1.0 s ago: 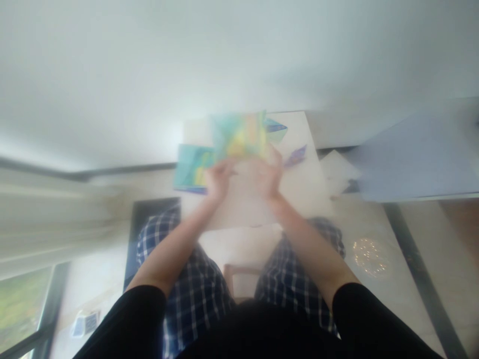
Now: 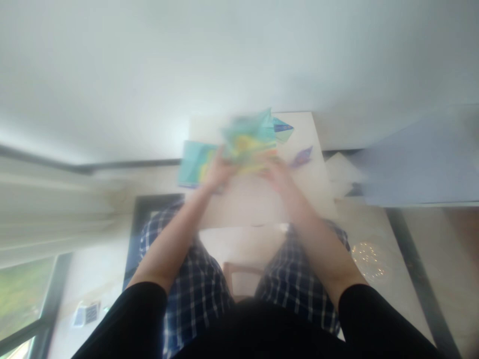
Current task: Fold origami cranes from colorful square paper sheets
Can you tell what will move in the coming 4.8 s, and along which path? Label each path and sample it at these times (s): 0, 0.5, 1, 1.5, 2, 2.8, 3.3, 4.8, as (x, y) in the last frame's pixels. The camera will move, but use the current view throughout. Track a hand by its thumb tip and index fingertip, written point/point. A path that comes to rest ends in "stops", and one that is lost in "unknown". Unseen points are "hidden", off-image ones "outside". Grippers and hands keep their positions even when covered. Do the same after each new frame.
teal and yellow origami sheet: (249, 142) (252, 145) (252, 161) (256, 156) (258, 153) (260, 153) stops
left hand: (240, 167)/(228, 145) (239, 161)/(236, 163) (237, 163)/(231, 152) (241, 163)/(233, 148) (243, 161)/(240, 150) (240, 162)/(244, 156) (233, 156)/(232, 150) (232, 158)/(233, 153)
right hand: (260, 156)/(259, 155) (258, 159)/(259, 149) (262, 161)/(264, 161) (254, 163)/(254, 153) (254, 161)/(254, 151) (257, 160)/(257, 150) (262, 153)/(263, 145) (262, 155)/(263, 143)

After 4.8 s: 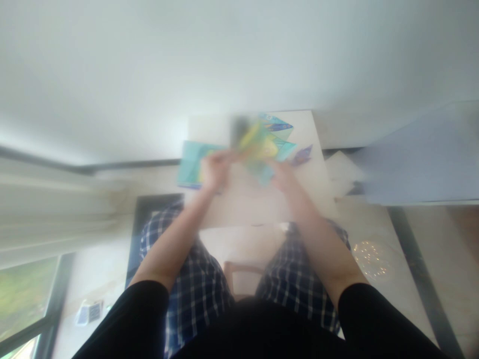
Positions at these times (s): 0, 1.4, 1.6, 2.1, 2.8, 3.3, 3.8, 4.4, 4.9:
teal and yellow origami sheet: (261, 150) (260, 148) (260, 148) (261, 147) (260, 147) (259, 147) (258, 148) (256, 151) (250, 157)
right hand: (262, 154)/(263, 142) (260, 153)/(262, 142) (261, 153)/(263, 141) (262, 154)/(264, 144) (260, 155)/(263, 143) (260, 157)/(262, 146) (257, 159)/(258, 151) (251, 164)/(251, 152) (249, 168)/(247, 158)

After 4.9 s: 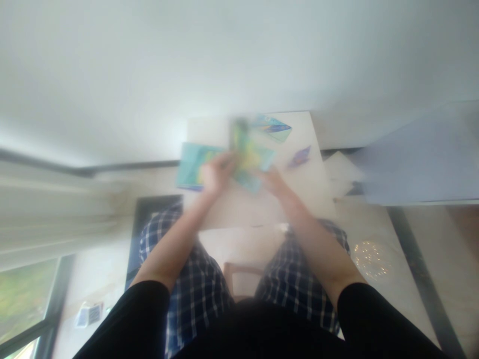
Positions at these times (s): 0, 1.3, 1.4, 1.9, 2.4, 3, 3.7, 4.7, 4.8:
teal and yellow origami sheet: (249, 159) (253, 161) (255, 160) (255, 150) (245, 158) (241, 163) (240, 165) stops
left hand: (234, 161)/(233, 156) (238, 164)/(237, 165) (238, 165)/(238, 164) (231, 155)/(229, 146) unknown
right hand: (248, 169)/(246, 159) (265, 158)/(266, 154) (269, 154)/(270, 151) (277, 145)/(274, 154) (262, 158)/(259, 158) (257, 163)/(255, 161) (264, 155)/(261, 156) (268, 152)/(265, 153) (264, 156)/(262, 156)

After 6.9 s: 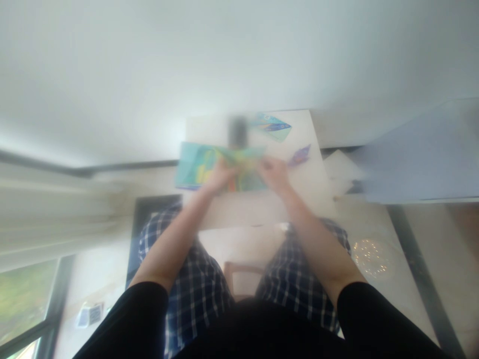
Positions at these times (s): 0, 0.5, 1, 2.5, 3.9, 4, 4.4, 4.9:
teal and yellow origami sheet: (241, 169) (243, 169) (244, 142) (234, 147) stops
left hand: (245, 166)/(242, 158) (226, 153)/(222, 143) (243, 166)/(240, 153) (236, 164)/(242, 159) (237, 166)/(243, 163) stops
right hand: (252, 160)/(258, 170) (266, 149)/(272, 159) (262, 151)/(266, 147) (251, 166)/(248, 157) (253, 168)/(248, 166) stops

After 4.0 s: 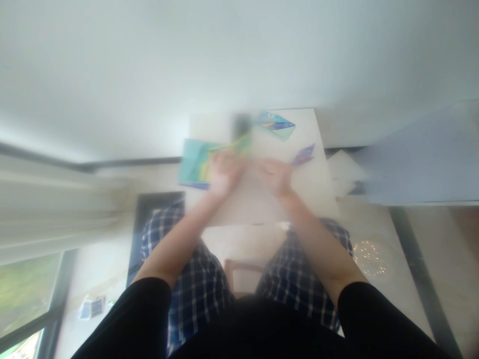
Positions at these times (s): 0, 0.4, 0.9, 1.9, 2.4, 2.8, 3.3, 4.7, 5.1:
teal and yellow origami sheet: (236, 149) (237, 149) (238, 148) (240, 143) (257, 136) (253, 137) (260, 136) (255, 149) (255, 150)
left hand: (240, 165)/(246, 162) (240, 164)/(244, 162) (241, 165)/(245, 163) (240, 162)/(244, 158) (240, 159)/(233, 146) (239, 165)/(239, 161) (242, 163)/(240, 151) (246, 161)/(247, 158) (245, 162)/(245, 158)
right hand: (256, 166)/(250, 165) (254, 165)/(251, 163) (256, 166)/(251, 164) (258, 164)/(254, 163) (267, 159)/(265, 162) (261, 159)/(258, 155) (263, 158)/(258, 159) (253, 164)/(249, 161) (252, 165)/(247, 163)

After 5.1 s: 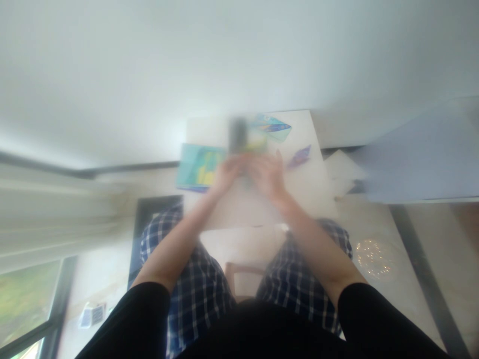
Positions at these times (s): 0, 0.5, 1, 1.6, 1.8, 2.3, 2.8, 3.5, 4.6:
teal and yellow origami sheet: (253, 152) (258, 143) (255, 148) (257, 147) (258, 145) (256, 147) (256, 147) (252, 153) (246, 155)
left hand: (243, 164)/(243, 160) (243, 162)/(243, 158) (247, 167)/(244, 158) (240, 161)/(240, 159) (237, 157)/(238, 159) (242, 163)/(232, 154) (233, 166)/(236, 160) (238, 171)/(237, 167) (231, 171)/(233, 167)

